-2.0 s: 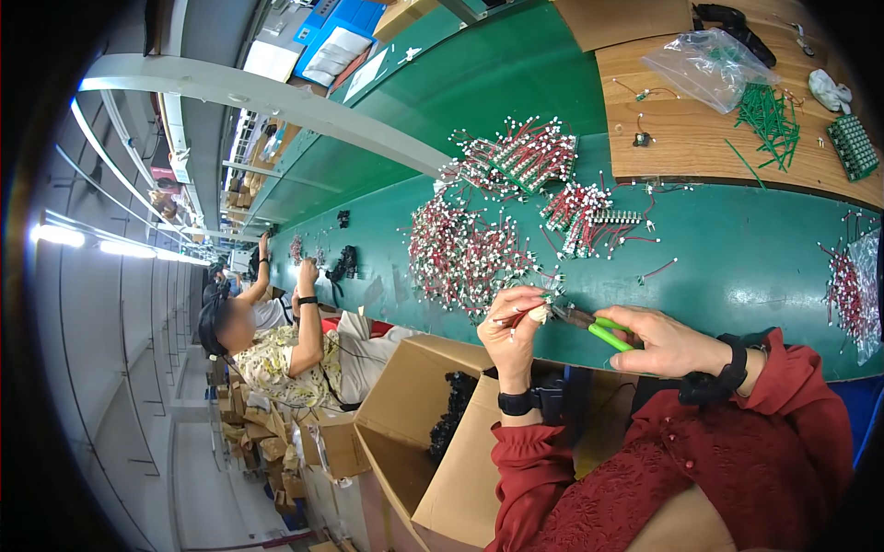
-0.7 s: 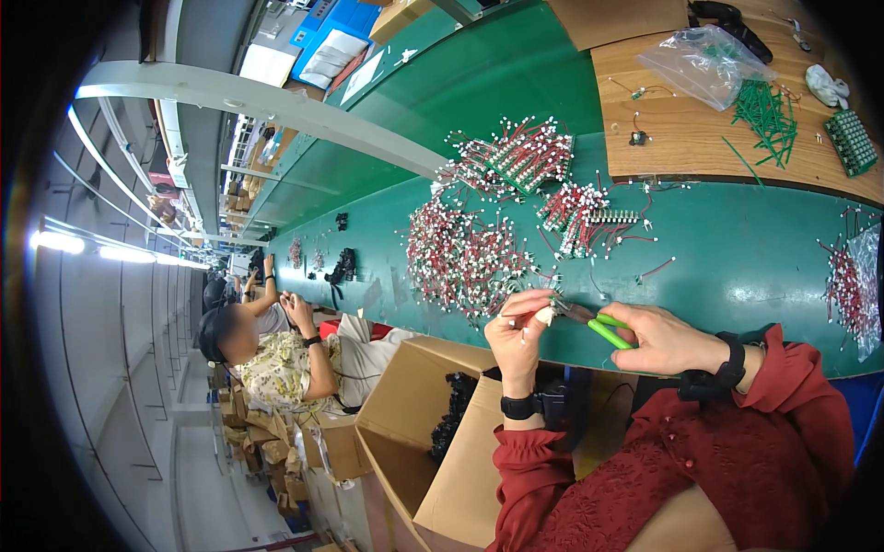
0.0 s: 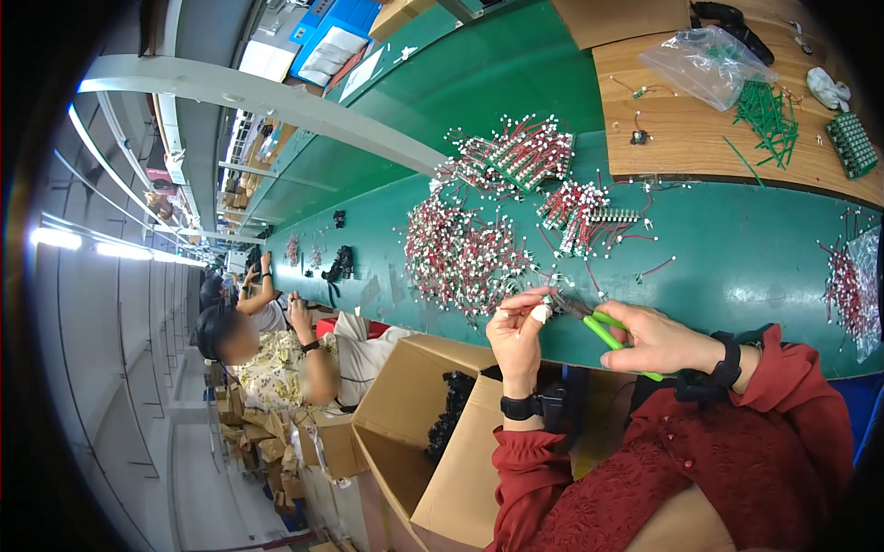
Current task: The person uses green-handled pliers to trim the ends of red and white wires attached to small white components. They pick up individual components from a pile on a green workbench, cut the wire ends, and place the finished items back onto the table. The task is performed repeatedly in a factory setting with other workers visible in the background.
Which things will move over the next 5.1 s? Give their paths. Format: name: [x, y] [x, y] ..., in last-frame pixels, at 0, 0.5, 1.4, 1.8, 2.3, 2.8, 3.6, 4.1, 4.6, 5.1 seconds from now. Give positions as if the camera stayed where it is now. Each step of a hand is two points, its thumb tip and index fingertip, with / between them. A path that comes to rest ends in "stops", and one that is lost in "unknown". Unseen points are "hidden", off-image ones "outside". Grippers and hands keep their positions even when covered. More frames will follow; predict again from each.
green-handled pliers: [593, 322] [604, 327] [604, 329] [623, 311] [640, 314] [668, 287] [657, 302] [662, 290] [656, 293] [646, 306]
circuit board strip with red wires: [613, 218] [613, 218] [613, 218] [613, 218] [613, 218] [613, 218] [601, 208] [569, 219] [554, 276] [574, 305]
left hand: [546, 309]/[537, 294] [537, 315]/[532, 306] [539, 314]/[535, 305] [531, 301]/[520, 280] [579, 316]/[590, 285] [542, 304]/[547, 283] [591, 228]/[593, 192] [559, 234]/[568, 210] [545, 262]/[557, 237] [567, 292]/[582, 274]
right hand: [610, 362]/[600, 320] [621, 351]/[597, 347] [620, 357]/[599, 354] [637, 306]/[615, 341] [645, 303]/[633, 341] [676, 286]/[653, 312] [661, 312]/[641, 324] [665, 305]/[658, 316] [671, 320]/[633, 294] [666, 352]/[647, 293]

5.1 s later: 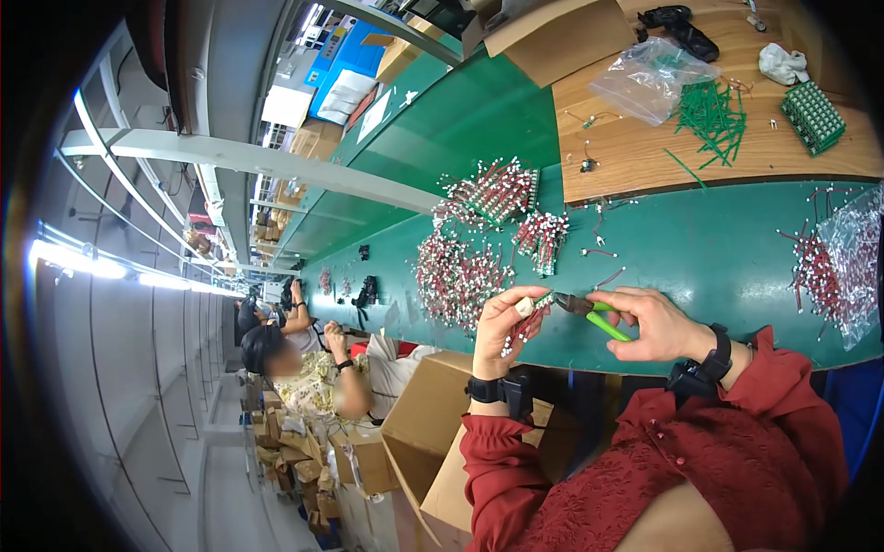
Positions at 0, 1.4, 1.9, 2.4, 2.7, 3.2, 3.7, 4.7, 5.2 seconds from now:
green-handled pliers: [593, 312] [581, 321] [585, 324] [587, 323] [583, 326] [572, 326] [566, 316] [559, 327] [566, 333]
circuit board strip with red wires: [530, 315] [513, 341] [512, 340] [517, 339] [513, 335] [510, 324] [503, 324] stops
left hand: [524, 305]/[540, 290] [531, 334]/[524, 319] [533, 331]/[527, 319] [534, 331]/[533, 319] [535, 329]/[535, 321] [522, 323]/[523, 313] [519, 325]/[512, 312] [522, 325]/[515, 317] [522, 328]/[518, 320]
right hand: [614, 350]/[595, 301] [599, 345]/[586, 318] [598, 350]/[587, 326] [602, 347]/[587, 332] [599, 351]/[585, 339] [588, 348]/[569, 347] [581, 349]/[574, 325] [578, 355]/[568, 322] [574, 360]/[562, 353]

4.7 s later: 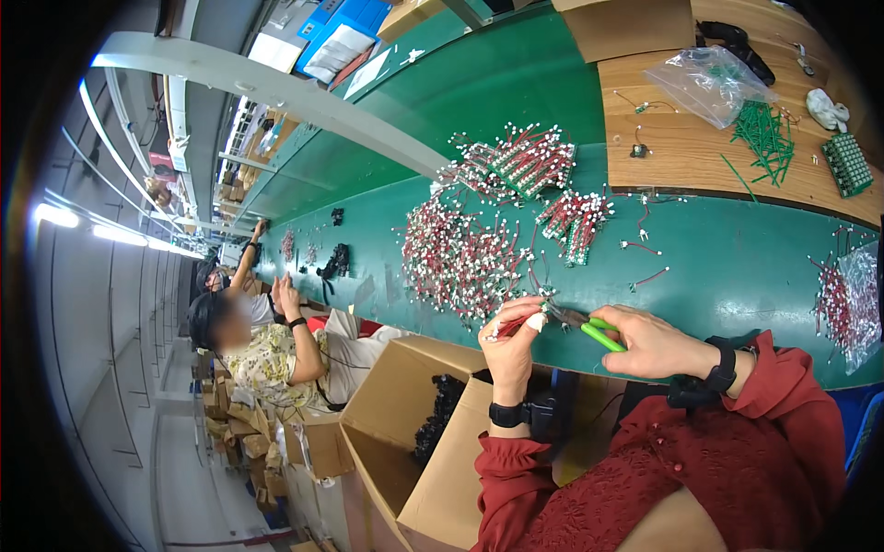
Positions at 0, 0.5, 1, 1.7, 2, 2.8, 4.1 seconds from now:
left hand: [541, 319]/[535, 309] [542, 322]/[539, 313] [530, 315]/[524, 303] [516, 320]/[513, 309] [523, 313]/[520, 305] [516, 315]/[513, 308] [534, 320]/[532, 310]
right hand: [609, 360]/[597, 321] [608, 365]/[589, 356] [599, 351]/[598, 323] [595, 345]/[571, 343] [586, 351]/[578, 326] [599, 356]/[582, 335] [606, 363]/[580, 356]

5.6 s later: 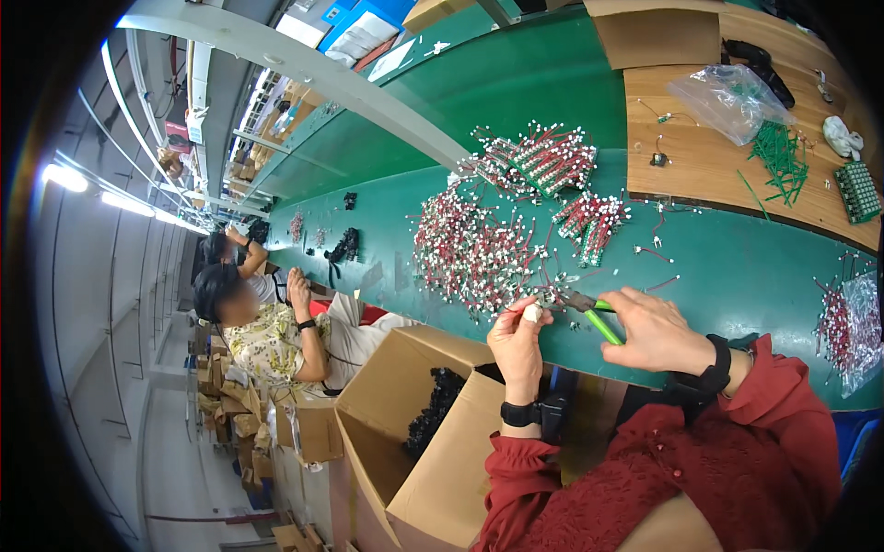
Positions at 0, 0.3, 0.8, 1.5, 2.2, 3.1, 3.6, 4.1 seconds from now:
green-handled pliers: [593, 312] [588, 320] [596, 303] [593, 332] [614, 328] [695, 281] stops
circuit board strip with red wires: hidden hidden hidden hidden hidden hidden [571, 241] [538, 222]
left hand: [532, 308]/[530, 297] [542, 308]/[539, 298] [532, 308]/[531, 297] [533, 316]/[528, 307] [525, 299]/[513, 275] [559, 274]/[551, 250] [586, 251]/[568, 241] [537, 223]/[531, 204]
right hand: [610, 348]/[608, 302] [604, 361]/[598, 320] [609, 345]/[606, 305] [607, 364]/[586, 355] [613, 335]/[604, 349] [716, 291]/[672, 292] stops

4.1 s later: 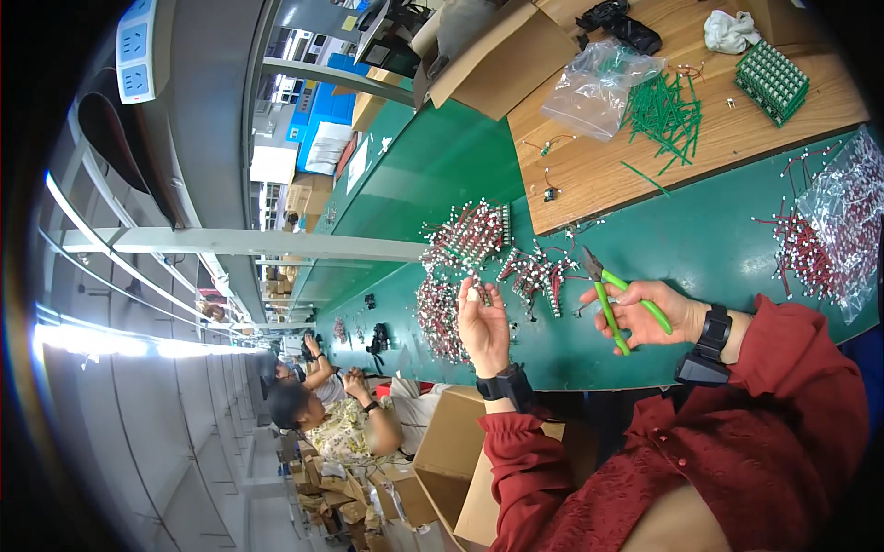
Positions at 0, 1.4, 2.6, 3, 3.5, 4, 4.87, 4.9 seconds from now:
green-handled pliers: [608, 287] [589, 302] [570, 355] [567, 361] [553, 346] [548, 356] [550, 346] [551, 340]
circuit board strip with red wires: [478, 290] [526, 347] [514, 370] [511, 367] [509, 358] [501, 367] [499, 357] [499, 356]
left hand: [476, 292]/[469, 278] [532, 351]/[521, 341] [537, 362]/[525, 357] [529, 363]/[520, 358] [516, 355]/[493, 336] [513, 362]/[504, 356] [509, 352]/[503, 348] [508, 351]/[503, 347]
right hand: [621, 299]/[589, 302] [582, 335]/[590, 318] [585, 377]/[573, 346] [575, 380]/[569, 376] [568, 368]/[560, 335] [554, 376]/[551, 371] [553, 370]/[551, 356] [553, 367]/[550, 348]

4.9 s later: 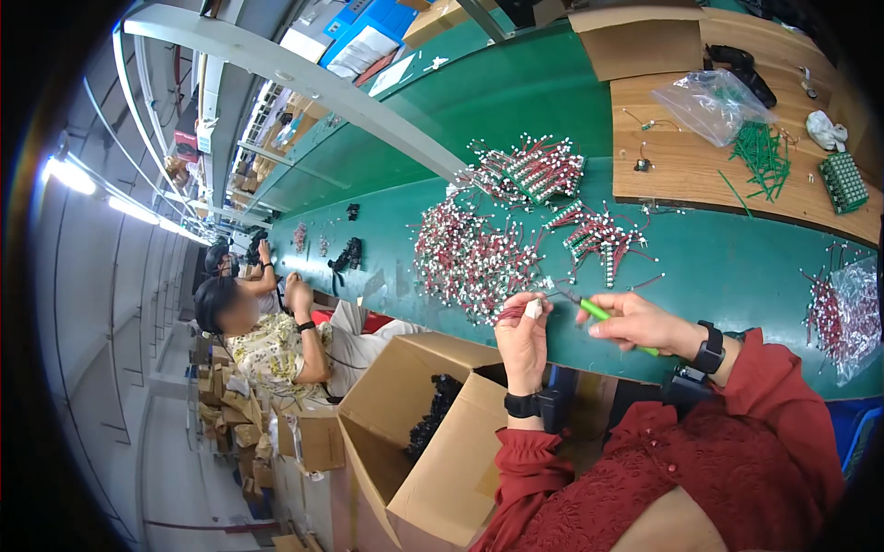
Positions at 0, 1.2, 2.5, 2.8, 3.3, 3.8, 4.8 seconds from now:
green-handled pliers: [595, 310] [579, 314] [582, 318] [583, 328] [577, 315] [584, 309] [597, 323]
left hand: [534, 309]/[529, 303] [538, 310]/[529, 297] [536, 315]/[528, 307] [527, 317]/[520, 307] [528, 309]/[523, 297] [526, 312]/[521, 302] [528, 296]/[516, 274]
right hand: [593, 340]/[586, 320] [593, 341]/[589, 305] [593, 347]/[588, 313] [589, 351]/[572, 345] [582, 345]/[580, 309] [582, 337]/[575, 321] [596, 310]/[580, 337]

